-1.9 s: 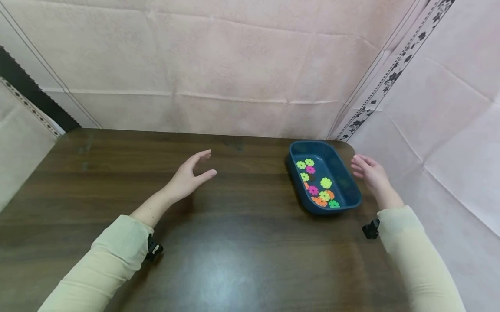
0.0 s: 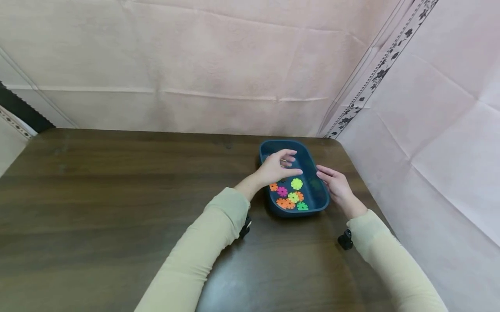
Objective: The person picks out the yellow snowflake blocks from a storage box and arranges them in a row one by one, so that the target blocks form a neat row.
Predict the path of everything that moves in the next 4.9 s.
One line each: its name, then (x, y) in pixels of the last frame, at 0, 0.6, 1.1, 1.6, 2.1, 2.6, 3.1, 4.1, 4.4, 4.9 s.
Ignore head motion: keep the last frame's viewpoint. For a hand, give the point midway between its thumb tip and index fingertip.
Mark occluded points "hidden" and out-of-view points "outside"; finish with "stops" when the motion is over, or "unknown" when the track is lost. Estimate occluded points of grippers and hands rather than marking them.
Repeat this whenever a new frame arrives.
yellow snowflake block: (293, 198) (293, 198) (294, 199) (295, 200) (298, 188) (288, 170) (259, 162) (232, 181) stops
left hand: (298, 162) (303, 181) (296, 200) (299, 196) (302, 185) (288, 164) (257, 157) (228, 178) (228, 176) (254, 159)

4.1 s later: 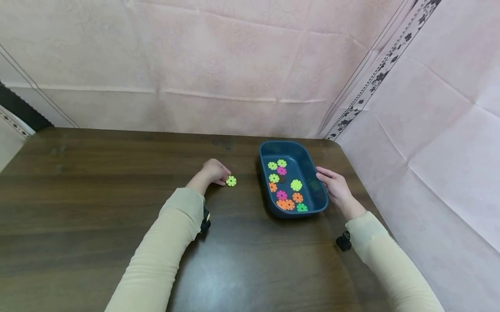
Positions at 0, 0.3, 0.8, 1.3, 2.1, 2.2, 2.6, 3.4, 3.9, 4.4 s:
left hand: (227, 177) (227, 176) (254, 159) (280, 153) (303, 169) (303, 171) (300, 179) (299, 191) (302, 183) (299, 174)

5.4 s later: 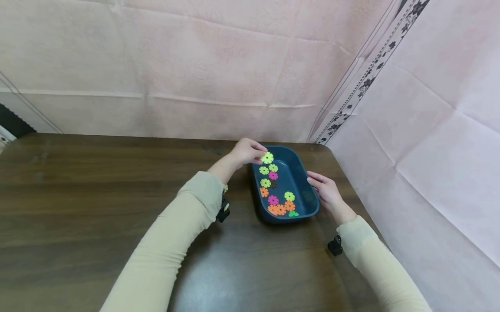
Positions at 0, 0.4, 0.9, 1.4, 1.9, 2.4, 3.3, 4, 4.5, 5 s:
yellow snowflake block: (267, 158) (242, 164) (221, 177) (209, 184) stops
left hand: (264, 153) (239, 161) (219, 174) (206, 182) (211, 180) (247, 162) (298, 177) (293, 189) (291, 195) (290, 196)

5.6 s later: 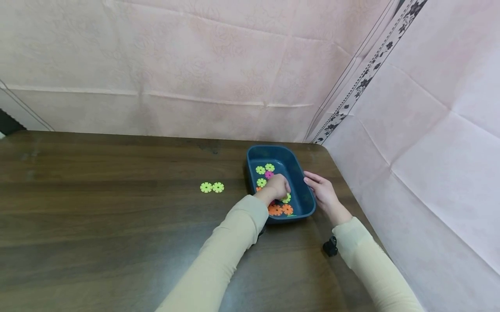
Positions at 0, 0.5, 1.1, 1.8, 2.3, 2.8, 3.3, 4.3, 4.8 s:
yellow snowflake block: (286, 198) (292, 190) (267, 173) (220, 169) (194, 179) (191, 185) stops
left hand: (287, 195) (294, 188) (267, 168) (217, 166) (192, 175) (190, 180) (189, 183) (269, 160) (272, 166)

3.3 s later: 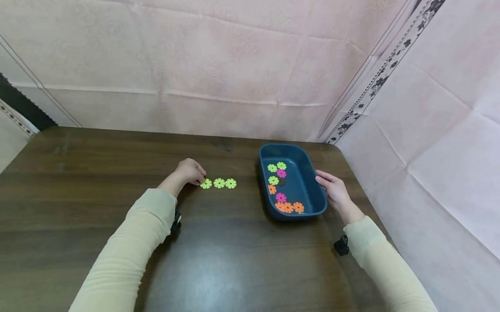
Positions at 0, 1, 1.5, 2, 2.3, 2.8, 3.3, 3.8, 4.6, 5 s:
yellow snowflake block: (273, 180) (273, 180) (273, 180) hidden hidden hidden (287, 169) (276, 163) (227, 161) (205, 169)
left hand: (203, 179) (281, 159) (284, 165) unknown

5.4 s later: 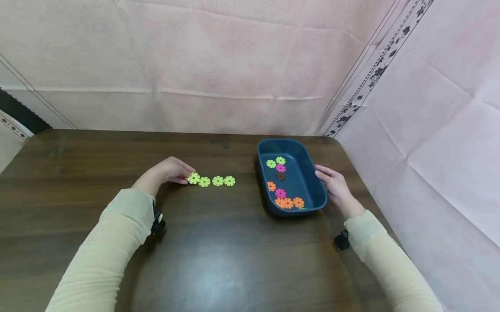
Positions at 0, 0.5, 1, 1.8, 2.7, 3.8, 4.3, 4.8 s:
yellow snowflake block: (271, 163) (271, 163) (271, 163) (271, 163) hidden (284, 168) (282, 161) (265, 155)
left hand: (192, 174) (189, 178) (197, 165) (277, 147) unknown

